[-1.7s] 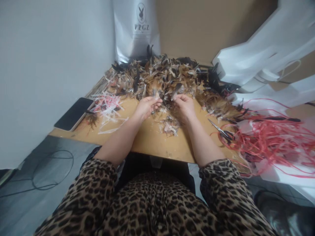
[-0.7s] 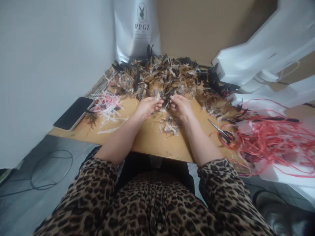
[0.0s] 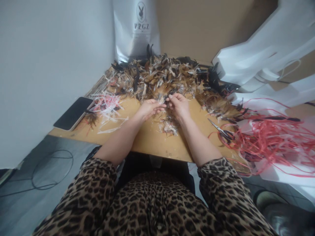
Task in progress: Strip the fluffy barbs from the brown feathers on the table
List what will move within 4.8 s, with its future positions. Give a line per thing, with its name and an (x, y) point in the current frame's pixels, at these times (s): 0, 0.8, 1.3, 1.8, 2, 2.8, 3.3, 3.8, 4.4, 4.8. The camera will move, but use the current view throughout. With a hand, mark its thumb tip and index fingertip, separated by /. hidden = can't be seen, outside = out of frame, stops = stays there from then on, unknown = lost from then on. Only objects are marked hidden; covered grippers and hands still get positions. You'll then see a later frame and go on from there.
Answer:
bunch of brown feathers: (162, 92) (163, 91) (163, 91) (146, 82) (146, 82) (155, 86) (159, 89) (155, 87) (160, 89) (158, 90)
left hand: (164, 102)/(163, 104) (164, 102)/(163, 105) (165, 103)/(163, 106) (152, 92)/(153, 93) (152, 92)/(153, 93) (159, 97)/(158, 100) (162, 102)/(164, 101) (158, 98)/(159, 98) (163, 100)/(162, 104) (162, 103)/(161, 104)
right hand: (169, 94)/(172, 99) (163, 99)/(167, 101) (163, 99)/(165, 100) (164, 102)/(164, 102) (161, 108)/(159, 107) (165, 111)/(164, 112) (167, 97)/(169, 97) (165, 97)/(165, 96) (165, 98)/(167, 102) (164, 99)/(165, 99)

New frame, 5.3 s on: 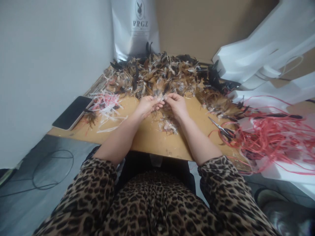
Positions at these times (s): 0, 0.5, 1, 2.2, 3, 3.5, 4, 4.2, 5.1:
bunch of brown feathers: (159, 88) (160, 88) (157, 87) (156, 87) (157, 89) (155, 89) (159, 90) (160, 91) (163, 97)
left hand: (163, 99)/(162, 102) (165, 97)/(162, 102) (161, 100)/(161, 100) (162, 99)/(162, 100) (163, 101)/(163, 102) (162, 100)/(162, 102) (163, 101)/(162, 103) (165, 103)/(164, 103) (165, 110)/(165, 110)
right hand: (164, 97)/(166, 100) (164, 96)/(167, 101) (162, 96)/(167, 101) (163, 96)/(169, 102) (163, 97)/(167, 102) (163, 97)/(166, 102) (162, 100)/(165, 100) (163, 99)/(167, 101) (160, 107)/(164, 108)

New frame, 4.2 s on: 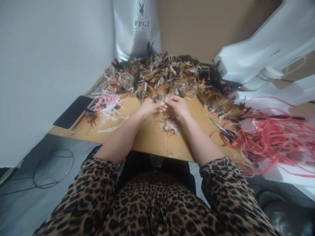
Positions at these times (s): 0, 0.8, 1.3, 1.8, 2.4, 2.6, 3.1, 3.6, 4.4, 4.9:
bunch of brown feathers: (161, 91) (164, 97) (172, 94) (172, 95) stops
left hand: (167, 103)/(166, 103) (166, 110)/(166, 111) (168, 108)/(167, 109) (168, 108)/(167, 111) (166, 103)/(166, 103) (165, 102)/(165, 99) (163, 102)/(166, 100) (166, 103)/(166, 102) stops
right hand: (164, 99)/(168, 101) (161, 107)/(165, 109) (165, 102)/(168, 104) unknown

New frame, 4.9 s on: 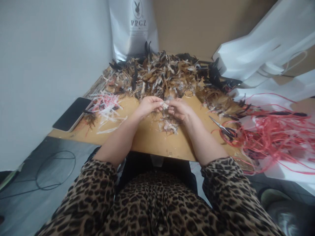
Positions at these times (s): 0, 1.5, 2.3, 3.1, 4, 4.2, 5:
bunch of brown feathers: (172, 94) (170, 95) (170, 95) (168, 92) (164, 91) (161, 88) (138, 75)
white tie strip: (121, 122) (121, 122) (121, 122) (121, 122) (121, 122) (121, 122) (133, 122)
left hand: (164, 103)/(163, 103) (163, 103)/(163, 105) (164, 107)/(166, 108) (165, 105)/(166, 108) (165, 101)/(164, 103) (164, 98)/(163, 101) (145, 84)/(146, 86)
right hand: (165, 103)/(169, 105) (162, 104)/(169, 106) (163, 104)/(169, 106) (163, 100)/(170, 102) (162, 104)/(164, 102) (162, 104)/(164, 101) (139, 124)/(140, 126)

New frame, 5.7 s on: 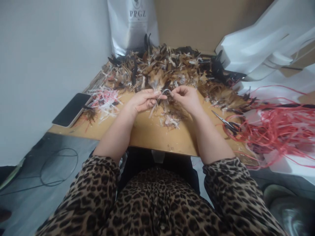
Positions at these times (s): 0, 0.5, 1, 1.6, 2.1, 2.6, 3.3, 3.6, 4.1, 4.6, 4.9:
bunch of brown feathers: (157, 80) (159, 81) (162, 84) (161, 81) (164, 84) (169, 93) (184, 97) (170, 82) (170, 89) (181, 94) (170, 83)
white tie strip: (159, 97) (166, 95) (164, 98) (169, 94) (168, 95) (162, 103) (171, 108) (166, 96) (169, 100) (172, 104) (166, 96)
left hand: (160, 93)/(159, 94) (159, 94)/(160, 94) (162, 96)/(162, 98) (161, 94)/(162, 95) (165, 97)/(163, 100) (166, 108)/(162, 110) (175, 111)/(171, 112) (169, 95)/(167, 98) (162, 101)/(163, 105) (174, 106)/(171, 108) (167, 95)/(165, 99)
right hand: (170, 94)/(172, 96) (182, 86)/(181, 83) (165, 100)/(164, 100) (174, 93)/(172, 95) (174, 92)/(172, 95) (165, 100)/(164, 103) (167, 101)/(171, 100) (169, 95)/(172, 97) (163, 101)/(163, 104) (170, 99)/(173, 101) (167, 96)/(168, 99)

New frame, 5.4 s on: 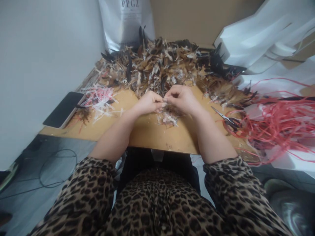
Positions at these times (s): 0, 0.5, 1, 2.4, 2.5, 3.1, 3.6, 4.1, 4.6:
bunch of brown feathers: (172, 87) (170, 78) (170, 80) (159, 78) (159, 78) (160, 80) (169, 82) (172, 79) (169, 78)
white tie strip: (164, 101) (164, 92) (163, 94) (162, 92) (162, 90) (163, 93) (170, 96) (169, 93) (163, 90)
left hand: (164, 105)/(162, 109) (166, 93)/(165, 96) (166, 95)/(164, 97) (167, 94)/(167, 86) (166, 93)/(165, 84) (162, 93)/(163, 92) (166, 95)/(167, 94) (167, 94)/(169, 93) (164, 87)/(162, 89)
right hand: (164, 99)/(165, 101) (164, 89)/(167, 92) (163, 88)/(166, 93) (162, 93)/(169, 95) (163, 92)/(169, 94) (160, 91)/(165, 95) (164, 90)/(168, 91) (166, 86)/(168, 89) (164, 90)/(168, 92)

